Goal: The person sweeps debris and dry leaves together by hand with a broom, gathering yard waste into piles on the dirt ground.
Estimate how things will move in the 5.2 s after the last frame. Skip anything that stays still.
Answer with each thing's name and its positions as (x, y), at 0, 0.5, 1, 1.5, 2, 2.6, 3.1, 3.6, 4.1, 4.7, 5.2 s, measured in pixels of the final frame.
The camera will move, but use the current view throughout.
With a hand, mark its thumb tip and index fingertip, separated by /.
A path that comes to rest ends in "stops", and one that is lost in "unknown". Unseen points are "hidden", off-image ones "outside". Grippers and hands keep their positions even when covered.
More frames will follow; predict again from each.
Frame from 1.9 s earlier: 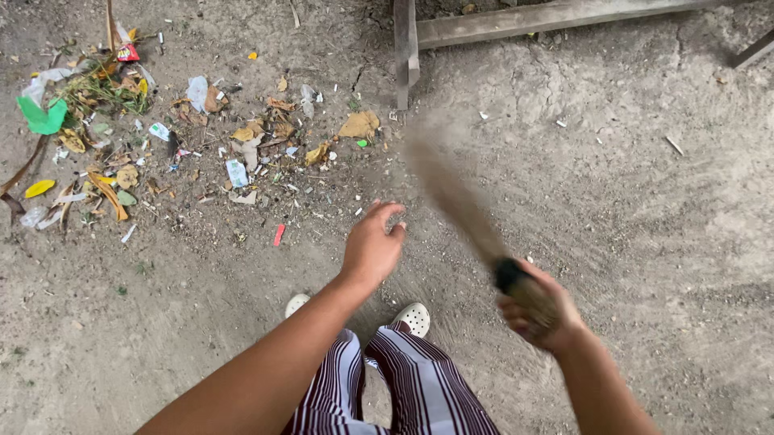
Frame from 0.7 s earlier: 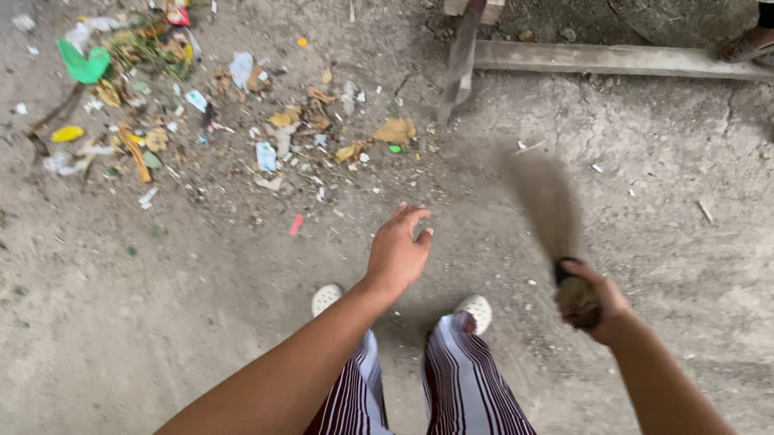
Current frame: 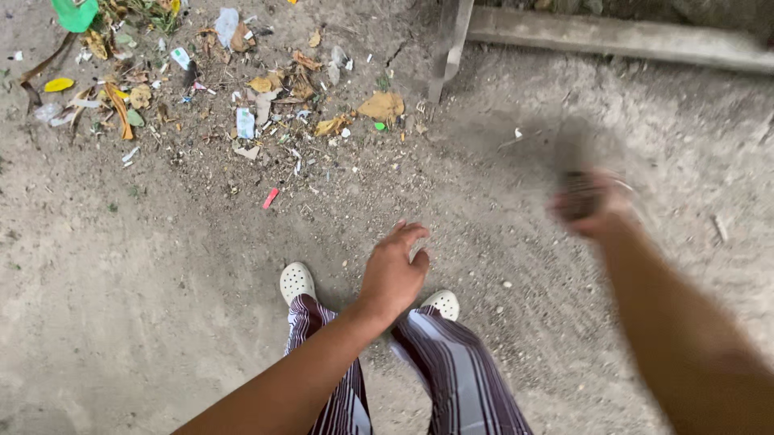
stick hand broom with black band: (576, 175) (451, 201) (256, 100) (274, 204) (123, 126) (114, 65) (314, 3) outside outside outside outside
broad tan dry leaf: (381, 106) (381, 106) (381, 106) (381, 106) (381, 106) (381, 106) (381, 106) (355, 30) (223, 47) (183, 67) (183, 67)
left hand: (422, 253)/(427, 233) (331, 216)/(335, 197) (152, 230)/(154, 209) (74, 209)/(78, 191) (43, 215)/(46, 197) (43, 163)/(41, 143) (87, 29)/(84, 18) outside outside outside outside
right hand: (593, 181)/(576, 189) (471, 220)/(465, 234) (286, 90)/(263, 107) (292, 189)/(266, 192) (139, 126)/(148, 143) (143, 43)/(148, 80) outside outside outside outside outside

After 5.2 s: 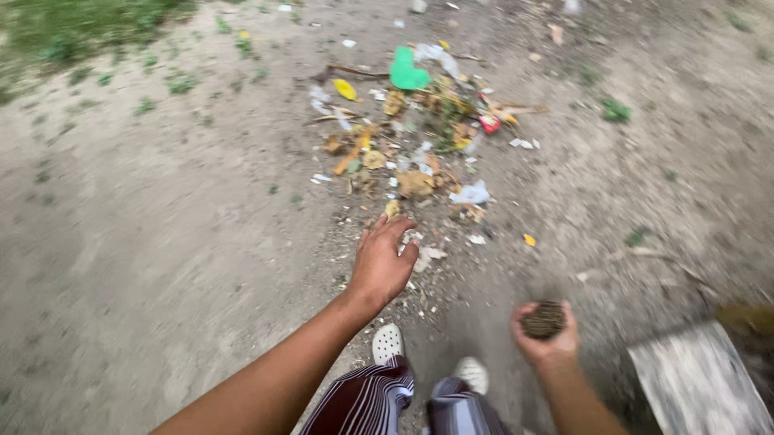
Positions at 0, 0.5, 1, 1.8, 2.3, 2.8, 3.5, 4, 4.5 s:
stick hand broom with black band: (543, 318) (510, 157) (487, 288) (475, 300) outside outside (388, 389) (426, 410) (476, 323)
white and blue sachet: hidden hidden hidden (441, 183) (434, 162) stops
left hand: (414, 245)/(415, 224) (434, 237)/(421, 219) (468, 325)/(446, 307) outside outside outside outside outside outside
right hand: (566, 301)/(544, 304) (531, 193)/(521, 207) (492, 292)/(495, 302) (470, 306)/(467, 313) (405, 392)/(402, 404) outside (379, 372)/(376, 392) (446, 356)/(439, 371) (493, 300)/(492, 317)

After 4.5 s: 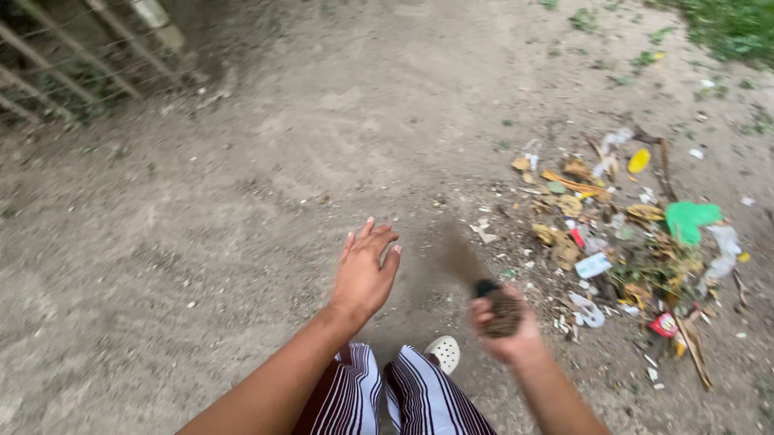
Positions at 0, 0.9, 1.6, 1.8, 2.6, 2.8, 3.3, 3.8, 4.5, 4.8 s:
stick hand broom with black band: (478, 278) (505, 301) (494, 245) (480, 232) (451, 215) (327, 190) (443, 183) (437, 201) (624, 233) (665, 274)
left hand: (396, 251)/(395, 237) (495, 256)/(490, 241) (480, 253)/(476, 242) (466, 256)/(463, 245) (376, 212)/(380, 203) (308, 191)/(313, 181) (263, 173)/(269, 171) (410, 146)/(411, 146) (629, 176)/(619, 175) (668, 173)/(656, 172)
right hand: (505, 289)/(487, 293) (534, 305)/(511, 314) (521, 251)/(506, 257) (505, 232)/(498, 230) (475, 220)/(465, 225) (350, 184)/(340, 192) (468, 185)/(445, 180) (455, 193)/(437, 203) (653, 238)/(623, 248) (714, 281)/(709, 286)

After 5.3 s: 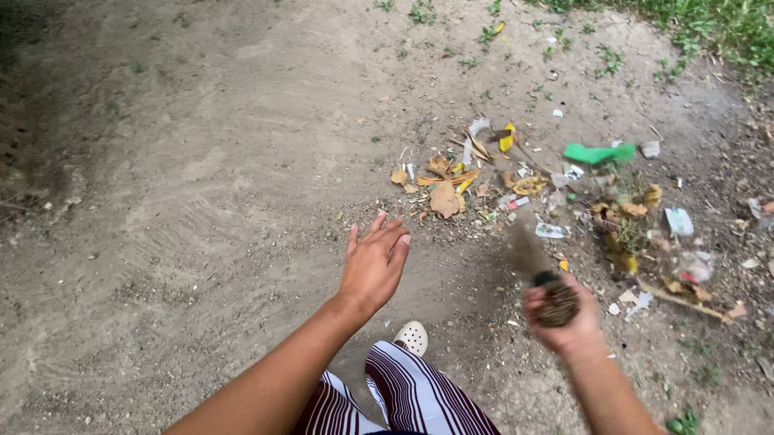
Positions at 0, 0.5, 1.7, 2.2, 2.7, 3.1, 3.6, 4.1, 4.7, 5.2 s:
stick hand broom with black band: (541, 274) (609, 337) (364, 237) (487, 190) (490, 212) (591, 238) (491, 280) (562, 248) (392, 178) (495, 161)
green plastic scrap: (599, 153) (596, 133) stops
left hand: (405, 241)/(408, 235) (409, 244)/(412, 237) (306, 254)/(311, 248) (305, 252)/(310, 249) (377, 219)/(380, 217) (389, 225)/(392, 222) (424, 218)/(426, 214) (319, 197)/(322, 193) (281, 134)/(284, 133) (349, 95)/(351, 93)
right hand: (562, 279)/(539, 280) (650, 342)/(622, 331) (383, 226)/(374, 235) (538, 173)/(525, 177) (522, 217)/(508, 220) (617, 236)/(596, 234) (529, 284)/(502, 295) (540, 243)/(533, 248) (435, 174)/(423, 171) (504, 160)/(485, 173)

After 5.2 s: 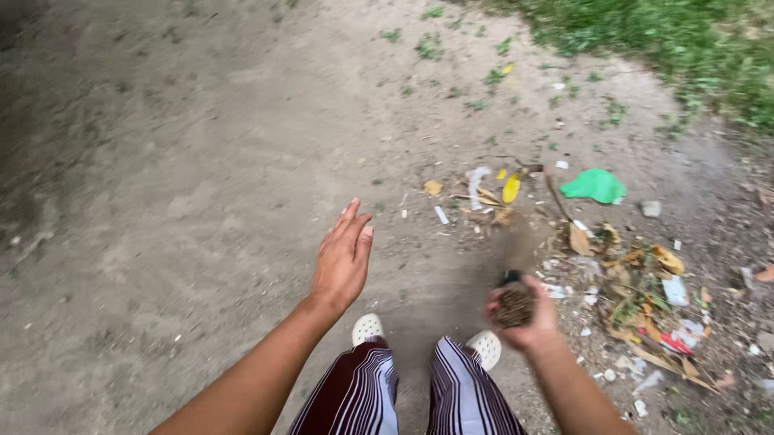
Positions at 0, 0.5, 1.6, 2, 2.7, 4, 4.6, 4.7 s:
stick hand broom with black band: (514, 275) (559, 281) (755, 351) (615, 268) (572, 204) (407, 115) (506, 69) (446, 59)
oval yellow leaf: (512, 187) (512, 187) (512, 187) (512, 187) (531, 175) (531, 123) hidden hidden
red snack packet: (676, 344) (676, 344) (701, 340) (672, 342) stops
left hand: (367, 229)/(368, 215) (512, 224)/(501, 212) (667, 219)/(650, 209) (634, 208)/(615, 199) (438, 141)/(429, 142) (379, 52)/(375, 60) outside/(418, 5) outside
right hand: (525, 279)/(503, 285) (610, 284)/(598, 291) outside/(758, 358) (639, 270)/(619, 278) (591, 203)/(574, 206) (439, 105)/(422, 110) (527, 72)/(514, 75) (472, 62)/(463, 66)

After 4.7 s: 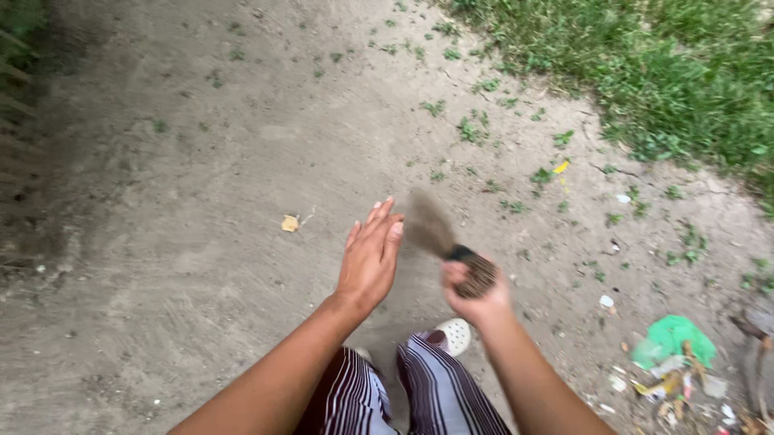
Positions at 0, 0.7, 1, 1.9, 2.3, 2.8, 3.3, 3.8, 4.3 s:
stick hand broom with black band: (449, 245) (283, 214) (225, 207) (453, 238) (671, 325) (619, 274) (618, 159) (693, 220) (634, 105)
left hand: (398, 227)/(400, 217) (179, 184)/(199, 181) (126, 176)/(148, 175) (390, 149)/(399, 150) (516, 182)/(515, 181) (594, 153)/(588, 153) (630, 54)/(623, 66) (629, 4)/(621, 18) outside/(691, 2)
right hand: (481, 257)/(467, 261) (296, 215)/(280, 225) (245, 197)/(223, 204) (488, 253)/(473, 252) (671, 318)/(649, 314) (670, 306)/(655, 299) (627, 163)/(605, 171) (739, 238)/(722, 235) (656, 107)/(637, 118)

